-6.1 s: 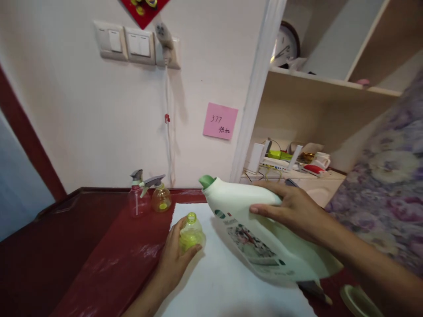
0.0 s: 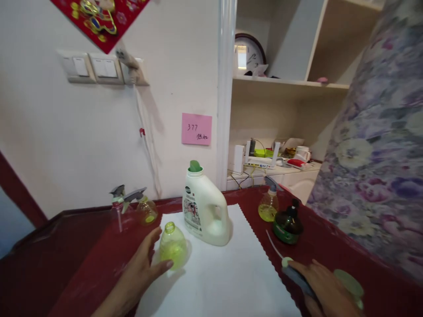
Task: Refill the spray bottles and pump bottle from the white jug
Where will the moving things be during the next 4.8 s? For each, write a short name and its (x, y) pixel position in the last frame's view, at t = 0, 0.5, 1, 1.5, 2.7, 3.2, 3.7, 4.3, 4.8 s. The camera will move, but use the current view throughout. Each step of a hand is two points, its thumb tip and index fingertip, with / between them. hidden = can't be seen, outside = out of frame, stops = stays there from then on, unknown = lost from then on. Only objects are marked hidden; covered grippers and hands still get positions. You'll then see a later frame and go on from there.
yellow spray bottle: hidden (186, 263) (201, 283) (199, 282) (195, 284) (193, 296) (196, 291) (199, 287) (199, 285)
grey and green spray head: (299, 279) (270, 270) (237, 259) (200, 246) (192, 256) (191, 254) (190, 252) (188, 250) (188, 246)

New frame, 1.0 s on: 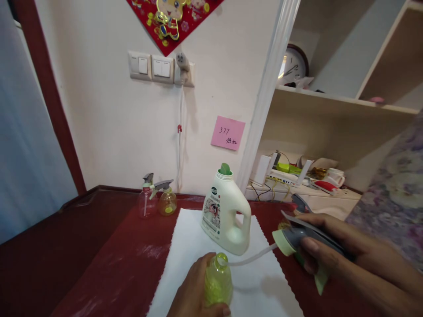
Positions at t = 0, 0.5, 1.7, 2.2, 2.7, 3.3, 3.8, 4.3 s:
yellow spray bottle: (217, 282) (218, 281) (216, 281) (220, 292) (222, 288) (225, 285) (225, 283) (226, 281)
grey and green spray head: (263, 269) (229, 245) (221, 253) (219, 251) (219, 249) (217, 246) stops
left hand: (220, 313)/(214, 255) (223, 315)/(217, 257) (225, 311)/(212, 248) (228, 263)/(225, 258) (234, 264)/(225, 253) (232, 261)/(224, 253) unknown

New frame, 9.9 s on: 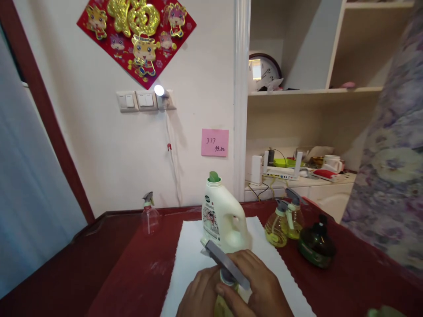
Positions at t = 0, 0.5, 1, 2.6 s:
white jug with green spout: (223, 215) (223, 215) (223, 215) (221, 224)
yellow spray bottle: hidden (219, 302) (204, 287) (200, 281)
grey and green spray head: (225, 264) hidden hidden (265, 295)

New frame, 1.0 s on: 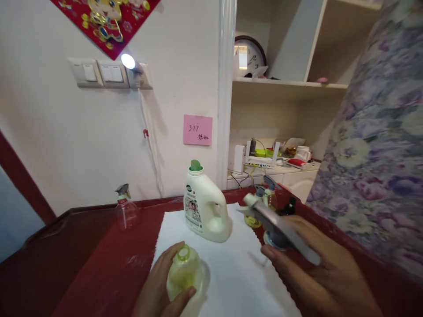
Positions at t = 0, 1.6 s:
left hand: (190, 285)/(185, 249) (179, 287)/(176, 248)

